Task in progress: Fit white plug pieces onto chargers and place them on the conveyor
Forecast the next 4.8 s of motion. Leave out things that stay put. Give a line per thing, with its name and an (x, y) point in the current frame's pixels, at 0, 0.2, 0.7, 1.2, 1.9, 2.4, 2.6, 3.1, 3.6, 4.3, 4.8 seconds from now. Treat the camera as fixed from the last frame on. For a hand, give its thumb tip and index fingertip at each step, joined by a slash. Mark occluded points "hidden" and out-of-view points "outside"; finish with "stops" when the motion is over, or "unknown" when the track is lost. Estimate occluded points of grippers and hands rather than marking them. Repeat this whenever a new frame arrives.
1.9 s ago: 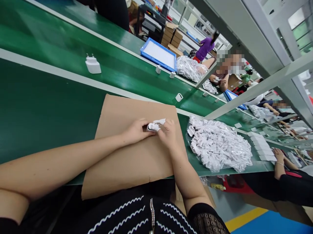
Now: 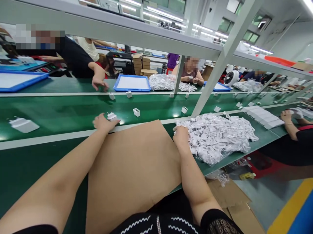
white charger body: (136, 112) (136, 112) (138, 114) (137, 115) (120, 161) (118, 159) (117, 160) (116, 160) (112, 163) (113, 167) (76, 121)
white two-pin plug piece: hidden (164, 135) (157, 150) (155, 152) (122, 150) (114, 155) (111, 159) (111, 160) (110, 161) (116, 162) (86, 116)
white two-pin plug piece: hidden hidden (145, 146) (156, 171) stops
right hand: (178, 134)/(173, 130) (164, 138)/(158, 136) (145, 157)/(146, 145) (145, 154)/(144, 148) (142, 142)/(144, 137) (137, 152)/(136, 147) (139, 152)/(132, 152) (138, 153)/(134, 157) (141, 153)/(136, 157) (187, 147)/(189, 143) (182, 135)/(184, 131)

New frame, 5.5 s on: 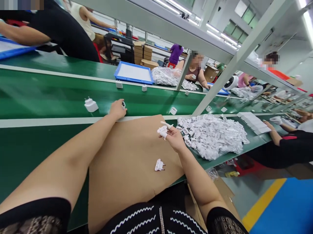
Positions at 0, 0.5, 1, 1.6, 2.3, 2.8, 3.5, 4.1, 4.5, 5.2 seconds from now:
white charger body: (123, 104) (136, 148) (127, 149) (125, 155) (148, 155) (135, 127) (102, 115) stops
white charger body: (173, 111) (173, 111) (173, 111) (173, 111) (173, 111) (173, 111) (133, 112) (140, 147) (134, 148) (133, 148)
white two-pin plug piece: (162, 131) (136, 146) (114, 153) (115, 161) (151, 154) (132, 123) (99, 110) stops
white two-pin plug piece: hidden (171, 127) (171, 127) (171, 127) (171, 127) (170, 126) (167, 123) (149, 135) (139, 143) (138, 143)
left hand: (129, 110)/(125, 101) (142, 150)/(143, 136) (141, 146)/(140, 145) (141, 148)/(140, 146) (138, 150)/(137, 148) (129, 124)/(125, 121) (132, 114)/(132, 108) (148, 150)/(143, 140) (145, 147)/(140, 147) (144, 148)/(140, 147)
right hand: (160, 133)/(160, 126) (146, 132)/(145, 127) (146, 144)/(136, 144) (144, 144)/(138, 145) (141, 146)/(136, 142) (166, 129)/(169, 123) (168, 126)/(166, 121) (151, 135)/(147, 131) (148, 144)/(139, 143) (148, 142)/(140, 144)

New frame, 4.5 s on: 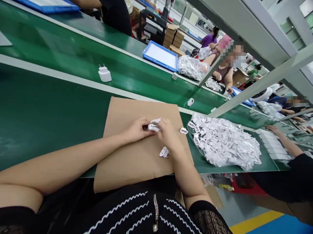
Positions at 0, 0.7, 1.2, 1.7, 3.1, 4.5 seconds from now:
white charger body: (151, 127) (148, 128) (156, 131) (141, 86) (74, 63) (74, 63)
white charger body: (190, 102) (190, 102) (190, 102) (190, 102) (156, 121) (153, 124)
white two-pin plug piece: (154, 125) (152, 125) (156, 126) (141, 82) (69, 55) (69, 55)
white two-pin plug piece: (184, 131) (184, 131) (184, 131) (179, 126) (170, 117) (155, 122)
left hand: (156, 131)/(152, 130) (156, 132)/(151, 130) (157, 132)/(156, 127) (143, 91)/(143, 85) (158, 125)/(160, 116) (158, 128)/(154, 127)
right hand: (161, 129)/(152, 125) (160, 128)/(152, 127) (160, 128)/(154, 122) (180, 127)/(179, 124) (169, 118)/(170, 113) (162, 126)/(154, 125)

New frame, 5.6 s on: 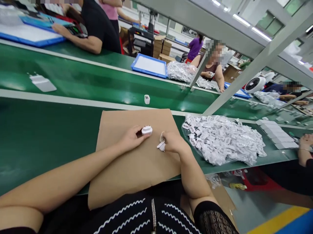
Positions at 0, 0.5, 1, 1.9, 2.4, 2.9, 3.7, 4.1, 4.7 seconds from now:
white charger body: (147, 131) (139, 132) (144, 132) (145, 94) (131, 95) stops
white charger body: (147, 99) (147, 99) (147, 99) (147, 99) (114, 95) (141, 136) (134, 134) stops
white two-pin plug piece: (161, 146) (159, 147) (159, 147) (159, 134) (160, 126) (158, 127) (145, 132) stops
white two-pin plug piece: (147, 129) (134, 128) (146, 130) (146, 90) (131, 90) stops
left hand: (149, 135)/(148, 132) (150, 134)/(148, 133) (150, 135)/(148, 132) (146, 98)/(144, 95) (117, 98)/(113, 93) (151, 136)/(144, 133) (150, 137)/(145, 137) stops
right hand: (165, 151)/(161, 143) (152, 131)/(145, 127) (154, 133)/(151, 133) (158, 137)/(160, 131) (157, 128)/(159, 119) (158, 127)/(158, 122) (149, 131)/(143, 129) stops

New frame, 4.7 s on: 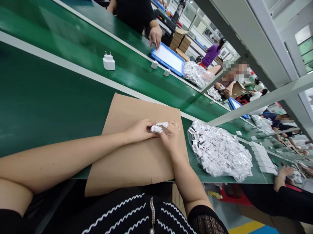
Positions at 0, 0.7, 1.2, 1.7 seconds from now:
white charger body: (154, 130) (161, 133) (159, 92) (156, 94)
white two-pin plug piece: (156, 129) (159, 129) (155, 88) (156, 90)
left hand: (160, 135)/(154, 133) (159, 134)/(156, 131) (159, 96)/(153, 93) (161, 111)/(157, 93)
right hand: (160, 130)/(156, 126) (157, 128)/(161, 122) (157, 124)/(161, 120) (159, 126)/(163, 121)

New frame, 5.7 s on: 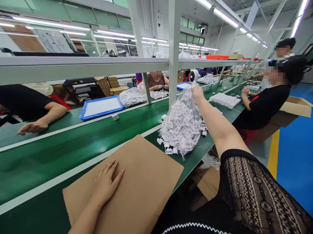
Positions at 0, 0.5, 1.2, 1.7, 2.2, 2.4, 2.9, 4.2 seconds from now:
white charger body: (164, 117) (164, 117) (164, 117) (164, 117) (164, 117) (164, 117) (164, 117) (118, 155)
white two-pin plug piece: hidden hidden hidden (164, 148) (153, 143) (144, 140) (123, 165) (134, 148)
clear bag of plug pieces: (182, 125) (181, 127) (190, 129) stops
left hand: (121, 168)/(117, 161) (121, 169)/(117, 161) (122, 169)/(116, 161) (123, 169)/(117, 160) (123, 168)/(120, 159) (121, 168)/(121, 159) (119, 168)/(121, 160) (128, 156)/(120, 150)
right hand: (192, 87)/(189, 90) (193, 90)/(191, 94) (194, 107)/(196, 100) (167, 156)/(162, 151) (157, 143)/(154, 141) (149, 145)/(146, 143) (124, 175)/(119, 168) (132, 151)/(130, 145)

